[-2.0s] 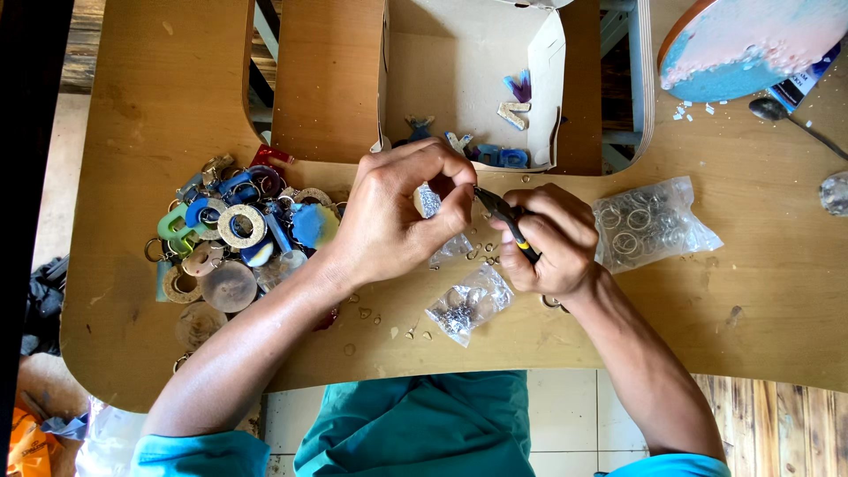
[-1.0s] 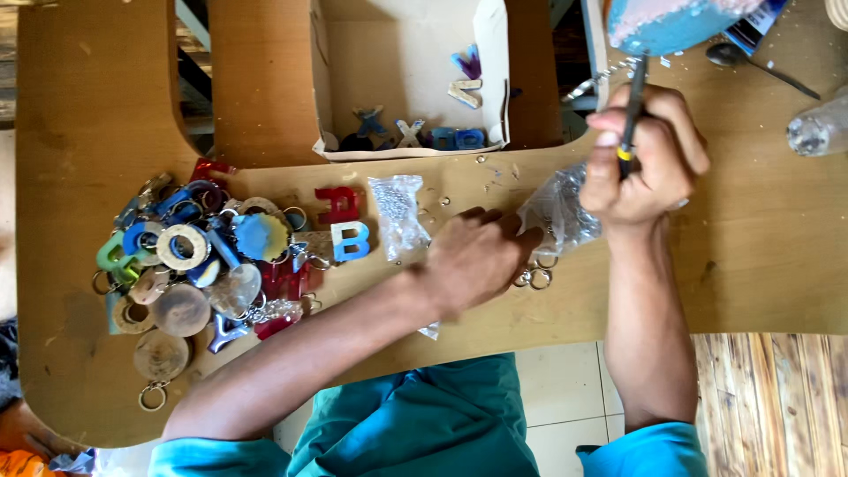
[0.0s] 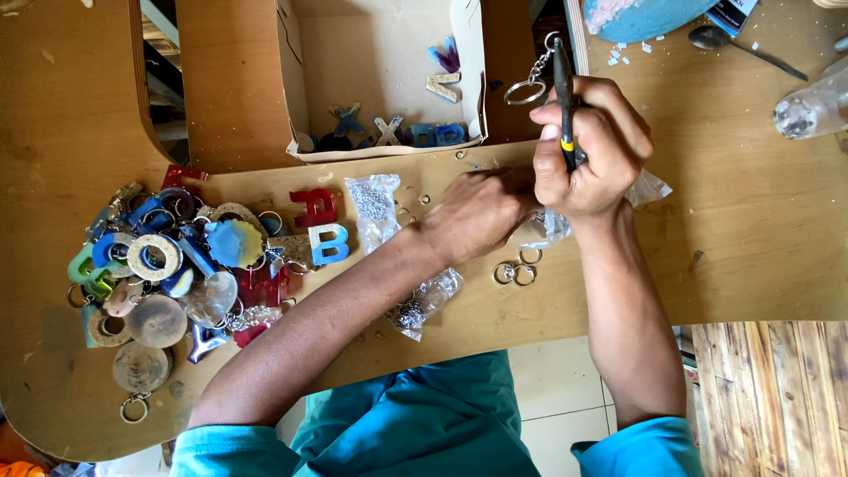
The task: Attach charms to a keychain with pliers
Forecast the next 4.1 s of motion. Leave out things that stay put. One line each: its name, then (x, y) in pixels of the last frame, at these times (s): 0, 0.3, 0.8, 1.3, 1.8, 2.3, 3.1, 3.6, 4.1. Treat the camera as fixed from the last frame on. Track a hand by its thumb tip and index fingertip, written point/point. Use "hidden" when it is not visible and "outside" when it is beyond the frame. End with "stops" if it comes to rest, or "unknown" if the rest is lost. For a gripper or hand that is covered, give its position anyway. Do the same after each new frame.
black pliers with yellow bands: (566, 109) (562, 111) (554, 115) (528, 128) (534, 130) (533, 138) (465, 190) (440, 214) (432, 218)
silver key ring with chain: (529, 87) (524, 89) (515, 95) (480, 107) (491, 109) (495, 119) (425, 177) (391, 216) (382, 218)
gold glitter letter V charm: (443, 86) (443, 86) (443, 86) (443, 86) hidden hidden (355, 148) (349, 171) (355, 183)
left hand: (520, 211)/(535, 200) (514, 230)/(524, 225) (490, 225)/(522, 221) (422, 115)/(408, 96) (439, 95)/(456, 74) (461, 97)/(457, 88) (376, 181)/(381, 102) (352, 187)/(378, 109) (352, 198)/(388, 120)
right hand: (553, 123)/(541, 113) (549, 125)/(535, 116) (543, 130)/(529, 121) (521, 143)/(510, 133) (525, 138)/(515, 134) (525, 142)/(515, 142) (456, 195)/(463, 195) (431, 221)/(461, 222) (424, 227)/(455, 227)

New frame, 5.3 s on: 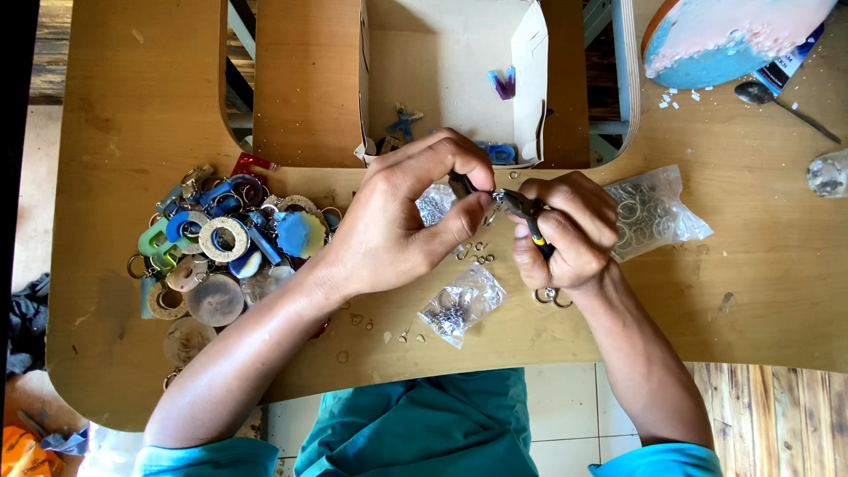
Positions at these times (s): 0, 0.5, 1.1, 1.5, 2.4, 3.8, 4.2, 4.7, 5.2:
black pliers with yellow bands: (529, 219) (522, 220) (521, 212) (519, 212) (515, 223) (516, 224) (505, 221) (499, 219) (517, 202)
silver key ring with chain: (490, 212) (483, 213) (477, 211) (473, 214) (474, 216) (466, 218) (373, 233) (255, 252) (259, 257)
gold glitter letter V charm: (460, 184) (455, 187) hidden hidden hidden hidden hidden (208, 238) (252, 242)
left hand: (483, 194)/(488, 192) (467, 196)/(477, 196) (474, 183)/(470, 186) (472, 179)/(464, 189) (467, 191)/(467, 196) (456, 198)/(458, 205) (447, 213)/(448, 203) (240, 253)/(248, 240) (227, 226)/(229, 224)
right hand: (525, 225)/(531, 226) (521, 225)/(533, 222) (525, 222)/(537, 215) (531, 219)/(541, 223) (514, 238)/(521, 238) (527, 235)/(529, 236) (510, 227)/(509, 230) (490, 227)/(491, 227) (507, 209)/(505, 210)

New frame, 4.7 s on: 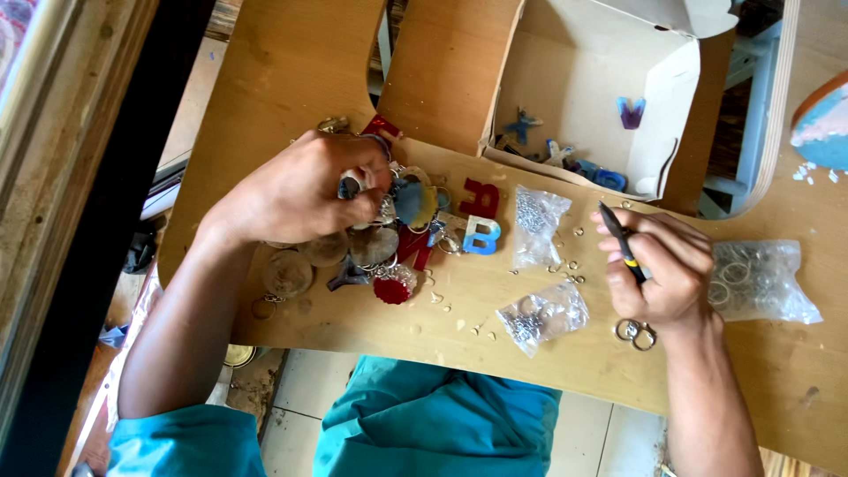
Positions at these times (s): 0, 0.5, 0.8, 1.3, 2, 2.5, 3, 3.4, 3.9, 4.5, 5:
black pliers with yellow bands: (623, 244) (650, 232) (713, 222) (816, 209) (843, 209) outside outside (828, 190) (681, 228) (726, 221) (711, 231)
gold glitter letter V charm: (352, 184) (376, 200) hidden hidden hidden (384, 206) stops
blue letter X charm: (522, 126) (522, 126) (522, 126) hidden hidden hidden hidden hidden (673, 230) (599, 219) (630, 250)
silver key ring with chain: hidden hidden hidden hidden hidden hidden hidden (726, 297) (679, 257) (622, 236) (650, 254)
left hand: (370, 206)/(380, 197) (357, 178)/(358, 177) (446, 138)/(446, 140) (524, 133)/(533, 112) (665, 164)/(657, 178) (655, 296)/(669, 308) (644, 286)/(665, 286) (713, 288)/(731, 283) (689, 249)/(704, 253) (594, 236)/(604, 228) (656, 255)/(663, 248)
right hand: (616, 249)/(607, 250) (641, 236)/(628, 237) (703, 225)/(680, 228) (796, 226)/(769, 218) (814, 229)/(791, 213) (828, 217)/(809, 203) (823, 218)/(801, 203) (781, 221)/(755, 219) (657, 283)/(626, 254) (655, 258)/(664, 249) (647, 260)/(656, 252)

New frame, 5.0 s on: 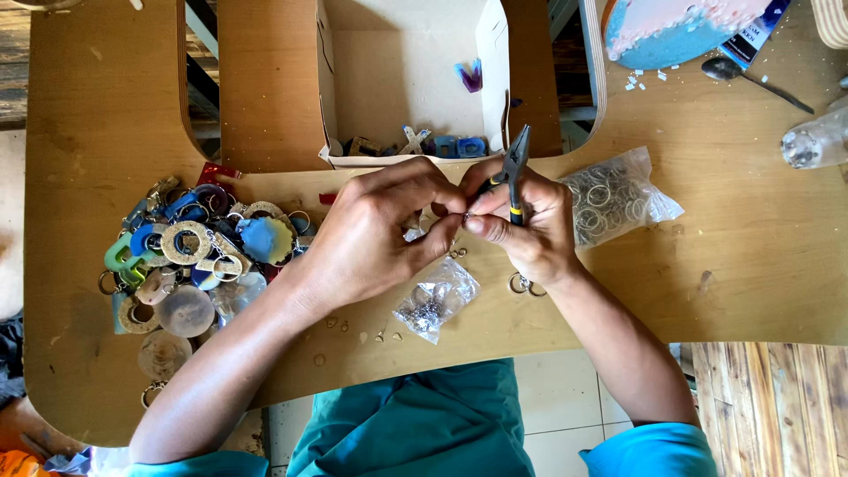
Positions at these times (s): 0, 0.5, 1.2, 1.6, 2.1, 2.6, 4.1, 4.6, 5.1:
black pliers with yellow bands: (513, 175) (491, 205) (463, 216) (456, 224) (464, 227) (472, 233) (468, 234) (474, 228) (480, 220)
blue letter X charm: (416, 225) (411, 226) (357, 201) (355, 206) (365, 204) (378, 217) (398, 194) (399, 196) (445, 214)
silver key ring with chain: (464, 216) (449, 232) (416, 211) (417, 214) (422, 211) (436, 225) (427, 233) (436, 227) (457, 206)
left hand: (460, 217)/(462, 209) (437, 231)/(445, 231) (391, 216)/(405, 215) (392, 218)/(403, 218) (407, 217)/(414, 214) (416, 219)/(423, 227) (407, 186)/(397, 167) (407, 184)/(390, 169) (421, 187)/(422, 173)
right hand: (471, 221)/(477, 210) (448, 237)/(457, 226) (449, 220)/(433, 201) (445, 230)/(442, 217) (452, 230)/(446, 225) (467, 248)/(493, 239) (455, 252)/(470, 239) (460, 247)/(463, 232) (470, 240)/(487, 227)

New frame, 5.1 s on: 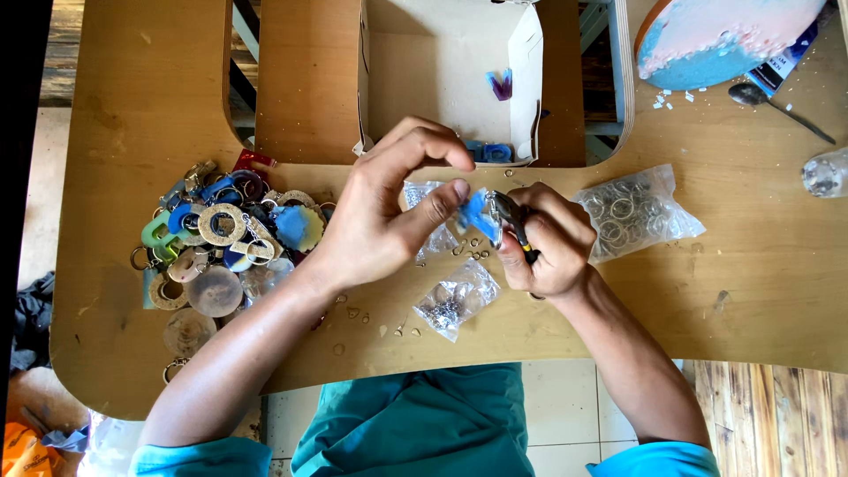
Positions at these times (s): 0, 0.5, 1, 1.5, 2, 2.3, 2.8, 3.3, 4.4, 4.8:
black pliers with yellow bands: (514, 221) (508, 222) (500, 222) (505, 218) (507, 227) (501, 225) (503, 215) (496, 209) (716, 114) (737, 113)
blue letter X charm: (480, 213) (483, 224) (474, 231) (477, 227) (480, 231) (473, 229) (286, 235) hidden (214, 256) (214, 256)
silver key ring with chain: (492, 207) (476, 207) (468, 210) (472, 210) (473, 214) (468, 212) (219, 221) hidden hidden hidden
left hand: (467, 183)/(468, 170) (470, 198)/(474, 191) (454, 201)/(461, 199) (464, 196)/(462, 195) (463, 206)/(465, 203) (452, 205)/(459, 201) (251, 229)/(259, 220) (171, 244)/(182, 238) (504, 93)/(482, 76) (511, 100)/(500, 79)
right hand: (505, 239)/(518, 229) (498, 242)/(525, 237) (493, 227)/(496, 202) (498, 234)/(499, 200) (512, 227)/(523, 236) (497, 243)/(502, 222) (500, 210)/(476, 194) (494, 208)/(470, 196) (669, 147)/(653, 113) (690, 137)/(676, 108)

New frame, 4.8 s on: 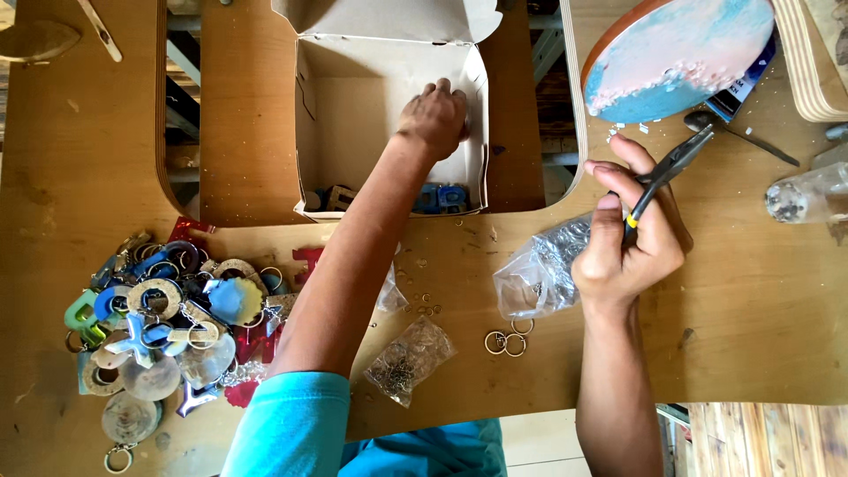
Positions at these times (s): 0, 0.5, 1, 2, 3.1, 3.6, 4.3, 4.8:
black pliers with yellow bands: (659, 179) (631, 180) (606, 181) (599, 183) (592, 184) (586, 183) (618, 179) (620, 170)
round tan charm: hidden hidden hidden (361, 190) hidden (366, 152) stops
left hand: (466, 131)/(454, 110) (428, 120)/(437, 130) (426, 202)/(389, 159) (354, 141)/(341, 152) (374, 168)/(389, 173) (365, 191)/(390, 188) (468, 247)/(473, 258) (512, 293)/(522, 287)
right hand: (615, 201)/(599, 172) (601, 195)/(579, 172) (572, 193)/(555, 180) (566, 192)/(549, 181) (564, 193)/(543, 183) (559, 193)/(540, 185) (586, 194)/(565, 179) (596, 187)/(576, 171)

